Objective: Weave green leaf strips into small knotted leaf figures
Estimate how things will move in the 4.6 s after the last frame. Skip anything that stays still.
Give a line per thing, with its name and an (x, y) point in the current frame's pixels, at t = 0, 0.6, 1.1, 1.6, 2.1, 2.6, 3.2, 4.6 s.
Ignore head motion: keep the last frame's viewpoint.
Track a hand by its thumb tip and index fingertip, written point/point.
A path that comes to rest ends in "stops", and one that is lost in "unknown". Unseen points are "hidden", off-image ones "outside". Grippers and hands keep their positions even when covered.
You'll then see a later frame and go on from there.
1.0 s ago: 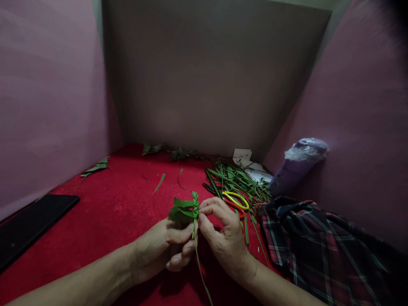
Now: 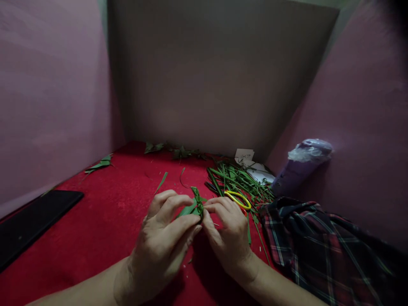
woven green leaf figure: (198, 207) (194, 208) (194, 210) (193, 210) (189, 216) (182, 210) (178, 204) (182, 213)
thin wooden toothpick: (216, 225) (216, 225) hidden hidden hidden hidden (205, 225) (189, 219)
left hand: (188, 227)/(204, 223) (193, 220)/(198, 220) (191, 221)/(197, 223) (191, 220)/(195, 225) (191, 206)/(189, 207) (184, 204)/(180, 199) (180, 199)/(175, 192) (187, 209)/(185, 202)
right hand: (207, 212)/(203, 214) (203, 220)/(198, 219) (201, 221)/(196, 222) (200, 223)/(196, 224) (201, 223)/(197, 225) (210, 218)/(208, 220) (224, 224)/(214, 227) (200, 224)/(196, 232)

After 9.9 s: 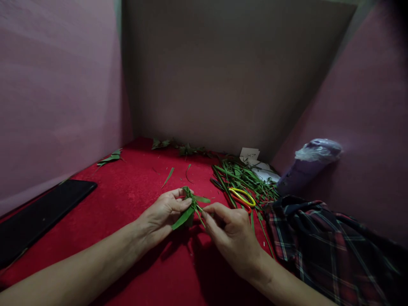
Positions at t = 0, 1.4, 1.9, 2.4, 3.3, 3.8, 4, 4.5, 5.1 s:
left hand: (193, 203)/(192, 197) (193, 201)/(190, 195) (196, 202)/(192, 194) (197, 201)/(193, 194) (200, 209)/(194, 200) (200, 211)/(193, 201) (198, 208)/(191, 198) (201, 207)/(192, 198) (202, 208)/(193, 199)

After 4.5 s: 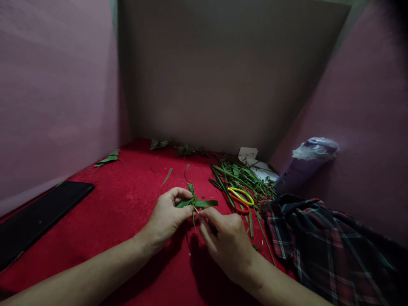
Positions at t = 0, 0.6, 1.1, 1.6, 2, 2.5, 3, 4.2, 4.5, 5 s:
left hand: (199, 207)/(190, 198) (200, 208)/(191, 199) (199, 208)/(192, 200) (196, 210)/(196, 203) (194, 209)/(195, 204) (195, 214)/(199, 208) (196, 212)/(197, 204) (195, 211)/(196, 203) (195, 211)/(195, 203) (194, 214)/(197, 205)

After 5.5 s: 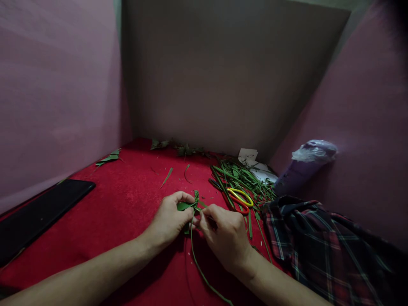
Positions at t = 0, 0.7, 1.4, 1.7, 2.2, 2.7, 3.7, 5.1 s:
thin wooden toothpick: (198, 210) (199, 214) (199, 212) (199, 213) (206, 201) (212, 196) (202, 204) (199, 210)
left hand: (196, 212)/(195, 202) (195, 212)/(194, 202) (194, 210)/(191, 200) (195, 210)/(191, 200) (196, 204)/(190, 197) (196, 201)/(193, 196) (197, 202)/(190, 188) (200, 207)/(194, 195)
right hand: (203, 216)/(202, 222) (204, 216)/(203, 226) (206, 214)/(205, 225) (205, 214)/(205, 224) (211, 205)/(211, 215) (217, 197)/(215, 202) (210, 209)/(205, 212) (204, 213)/(202, 219)

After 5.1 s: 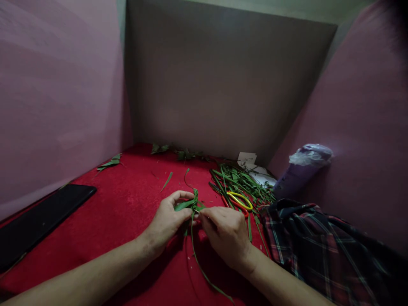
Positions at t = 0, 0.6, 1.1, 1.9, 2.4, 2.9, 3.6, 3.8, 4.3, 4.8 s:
left hand: (199, 211)/(194, 198) (201, 211)/(196, 202) (202, 215)/(197, 204) (200, 214)/(195, 205) (199, 212)/(194, 203) (198, 213)/(194, 202) (195, 215)/(195, 202) (196, 217)/(195, 204) stops
right hand: (203, 216)/(201, 223) (203, 216)/(202, 223) (203, 217)/(200, 221) (202, 214)/(201, 219) (202, 214)/(200, 219) (199, 221)/(198, 223) (197, 224)/(200, 235) (197, 224)/(200, 235) (198, 223)/(201, 236) (199, 221)/(198, 230)

